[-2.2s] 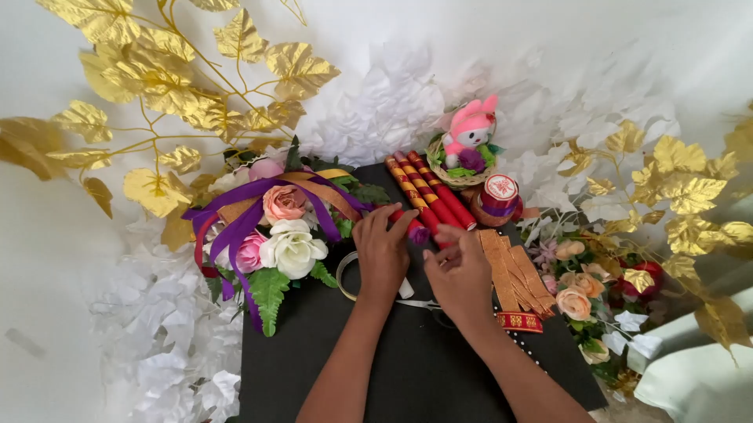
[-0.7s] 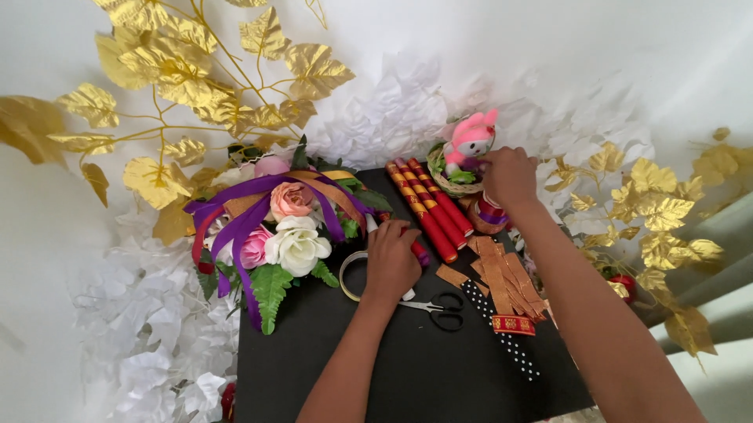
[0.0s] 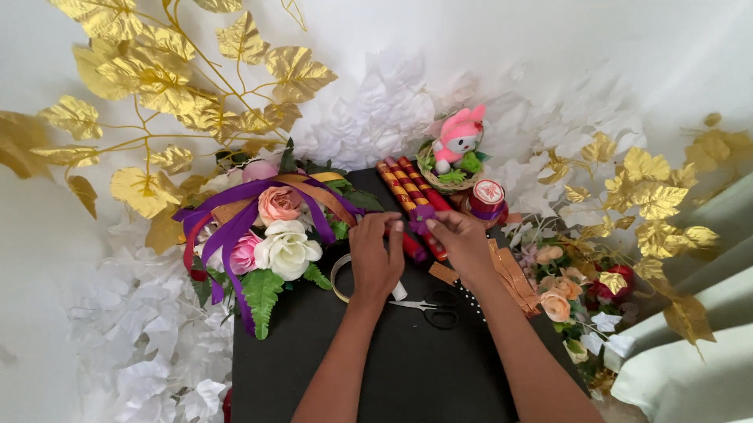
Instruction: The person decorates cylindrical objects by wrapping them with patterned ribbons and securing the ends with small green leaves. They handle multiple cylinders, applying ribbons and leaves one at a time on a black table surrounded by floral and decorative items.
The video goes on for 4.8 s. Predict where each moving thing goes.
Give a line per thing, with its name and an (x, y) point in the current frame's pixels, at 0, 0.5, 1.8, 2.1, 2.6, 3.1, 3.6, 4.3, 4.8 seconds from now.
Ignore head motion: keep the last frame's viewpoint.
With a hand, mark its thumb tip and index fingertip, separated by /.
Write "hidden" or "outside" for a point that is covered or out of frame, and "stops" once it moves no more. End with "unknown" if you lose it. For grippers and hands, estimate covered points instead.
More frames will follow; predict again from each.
red tube with gold patterned ribbon: (411, 210) (411, 210) (411, 210) (411, 210) (404, 201) (391, 198) (353, 205) (364, 239) (371, 240)
small purple fabric flower: (421, 219) (417, 225) (435, 234) (430, 243) (422, 240) (440, 226) (429, 232) (406, 253) (411, 258)
left hand: (400, 225)/(398, 215) (410, 229)/(407, 222) (396, 223)/(400, 217) (392, 221)/(398, 216) (395, 221)/(400, 218) (396, 220)/(403, 220) (401, 222)/(393, 199) (397, 259)/(392, 243) (405, 265)/(399, 251)
right hand: (430, 221)/(426, 221) (419, 232)/(419, 216) (436, 233)/(441, 221) (426, 246)/(428, 237) (428, 244)/(421, 237) (445, 224)/(445, 215) (434, 232)/(434, 222) (412, 249)/(409, 243) (412, 254)/(408, 249)

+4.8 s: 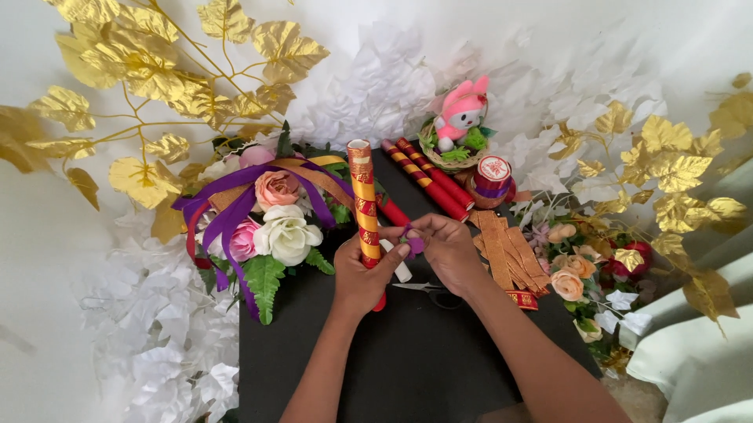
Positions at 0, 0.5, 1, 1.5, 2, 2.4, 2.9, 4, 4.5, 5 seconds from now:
red tube with gold patterned ribbon: (368, 223) (368, 222) (354, 220) (354, 223) (286, 236) (265, 246) (280, 243) stops
small purple fabric flower: (413, 241) (408, 233) (403, 240) (404, 240) (392, 247) (392, 252) (389, 245) (379, 245) (385, 246) (387, 247)
left hand: (406, 247)/(400, 234) (397, 241)/(396, 230) (389, 237)/(389, 229) (390, 238)/(390, 234) (297, 239)/(325, 235) (270, 250)/(302, 234) (287, 246)/(312, 229) (274, 243)/(305, 226) (282, 244)/(310, 226) (287, 243)/(314, 228)
right hand: (415, 236)/(411, 231) (402, 247)/(393, 223) (396, 259)/(394, 226) (397, 248)/(397, 230) (399, 252)/(392, 242) (396, 256)/(391, 245) (394, 253)/(391, 242) (398, 249)/(399, 237) (389, 262)/(385, 245) (393, 253)/(391, 249)

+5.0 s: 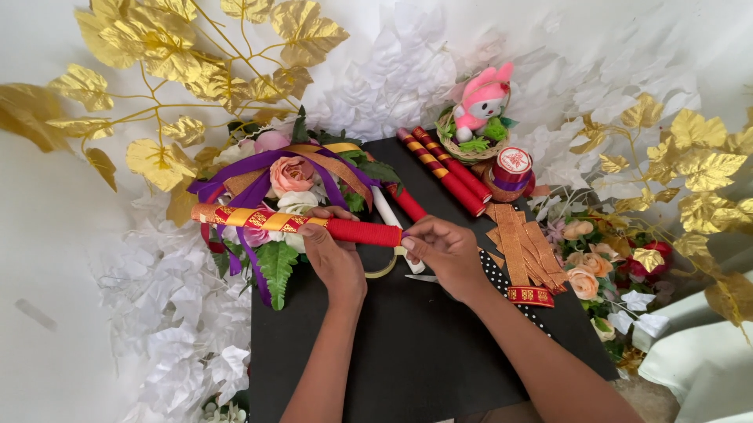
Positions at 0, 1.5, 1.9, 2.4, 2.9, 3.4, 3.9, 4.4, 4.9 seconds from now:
red tube with gold patterned ribbon: (298, 224) (416, 165) (429, 175) (409, 185) stops
red and yellow striped tube with pink tip: (440, 172) (440, 172) (440, 172) (440, 172) (440, 172) (435, 174) (432, 147) (342, 224) (328, 230)
small purple fabric flower: (404, 237) (455, 245) (448, 243) (440, 241) (431, 238) stops
left hand: (302, 229)/(329, 215) (377, 217)/(387, 199) (410, 228)/(408, 217) (422, 243)/(412, 215) (404, 235)/(401, 211) (399, 229)/(395, 210) (390, 224)/(391, 208) (373, 219)/(369, 209) (360, 220)/(359, 210)
right hand: (408, 244)/(406, 239) (440, 219)/(447, 211) (450, 219)/(468, 208) (431, 218)/(444, 211) (434, 214)/(434, 205) (454, 213)/(471, 199) (462, 188)/(462, 187) (412, 245)/(405, 222) (481, 158)/(484, 136)

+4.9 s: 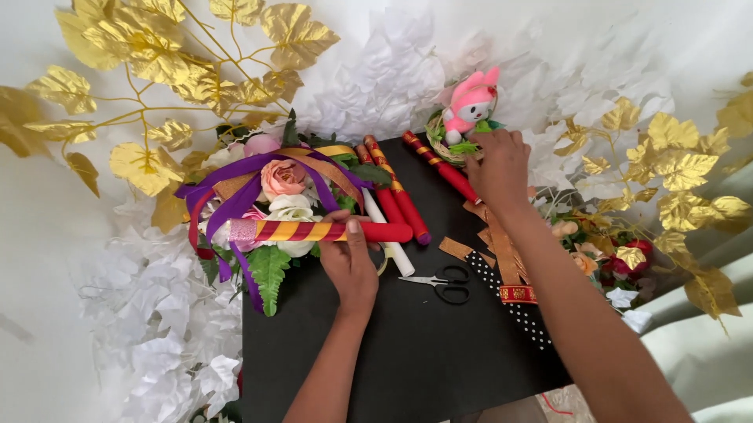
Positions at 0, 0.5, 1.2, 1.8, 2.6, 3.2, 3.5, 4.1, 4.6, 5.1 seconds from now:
red and yellow striped tube with pink tip: (321, 231) (318, 230) (383, 219) (379, 218) (376, 217) (375, 217) (372, 217) (369, 217) (359, 218) (362, 218)
small green fabric leaf: hidden (464, 132) (423, 235) (415, 234) (416, 225) (415, 226) (413, 227) (409, 228) (400, 226) (407, 222)
left hand: (352, 222)/(350, 213) (348, 223)/(349, 216) (410, 232)/(411, 224) (406, 229)/(405, 231) (407, 228)/(403, 229) (413, 236)/(403, 229) (411, 232)/(402, 224) (404, 231)/(400, 224) (396, 227)/(390, 224) (401, 231)/(391, 228)
right hand: (469, 160)/(472, 138) (479, 136)/(468, 129) (432, 225)/(421, 224) (422, 226)/(412, 215) (422, 224)/(419, 217) (422, 221)/(419, 219) (417, 225)/(412, 215) (421, 224)/(414, 216) (412, 230)/(404, 218) (413, 226)/(405, 223)

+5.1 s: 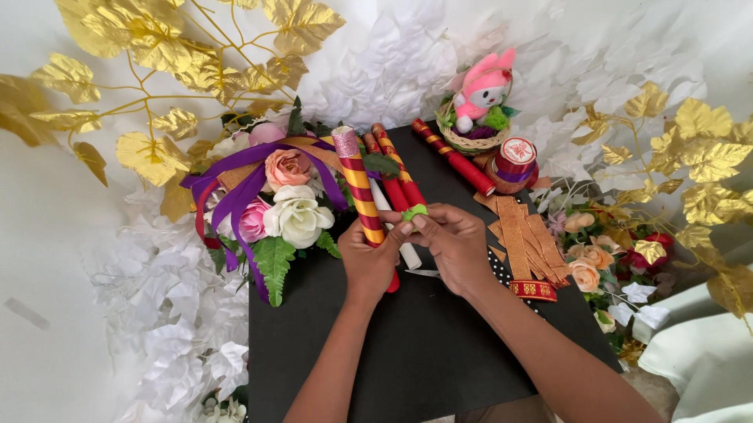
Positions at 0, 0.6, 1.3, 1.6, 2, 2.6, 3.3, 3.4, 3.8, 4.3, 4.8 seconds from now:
red and yellow striped tube with pink tip: (367, 210) (371, 211) (363, 211) (328, 210) (276, 226) (282, 229) (288, 230) (289, 231) (293, 230) (281, 234) (277, 240)
small green fabric leaf: (414, 214) (413, 218) (409, 221) (408, 221) (400, 239) (390, 248) (387, 247) (386, 246) (385, 247) (384, 242) (391, 243)
left hand: (408, 223)/(398, 220) (410, 225)/(405, 214) (395, 219)/(397, 214) (333, 210)/(360, 206) (269, 227)/(302, 217) (272, 229)/(305, 219) (278, 225)/(307, 220) (277, 225)/(308, 220) (279, 224)/(310, 221) (275, 230)/(306, 223) (289, 235)/(317, 232)
right hand: (421, 218)/(412, 215) (417, 224)/(409, 208) (408, 235)/(403, 216) (413, 229)/(409, 221) (409, 245)/(403, 236) (398, 252)/(396, 247) (399, 248)/(390, 239) (398, 252)/(390, 241) (395, 251)/(393, 243) (392, 249)/(388, 240) (395, 245)/(394, 241)

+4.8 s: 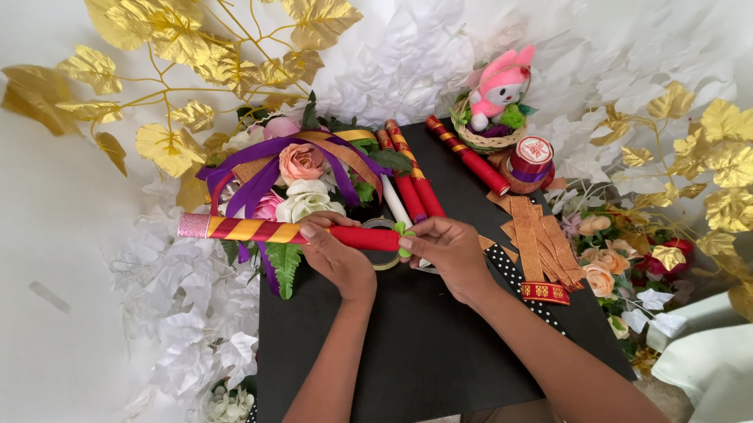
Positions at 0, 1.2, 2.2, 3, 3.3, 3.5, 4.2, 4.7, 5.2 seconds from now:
red and yellow striped tube with pink tip: (291, 233) (304, 220) (312, 204) (317, 205) (308, 208) (306, 209) (312, 207) (304, 214) (306, 214)
small green fabric leaf: (402, 240) (400, 252) (392, 259) (388, 260) (385, 255) (386, 252) (391, 252) stops
left hand: (303, 228)/(329, 226) (294, 214)/(324, 216) (309, 204)/(339, 207) (306, 203)/(339, 205) (297, 208)/(330, 207) (296, 211)/(330, 209) (303, 211)/(339, 208) (296, 217)/(330, 210) (297, 218)/(332, 211)
right hand: (407, 242)/(406, 237) (405, 251)/(396, 228) (393, 260)/(386, 245) (398, 258)/(390, 242) (394, 265)/(400, 262) (383, 269)/(392, 263) (387, 267)/(392, 261) (387, 263)/(391, 247) (391, 258)/(392, 251)

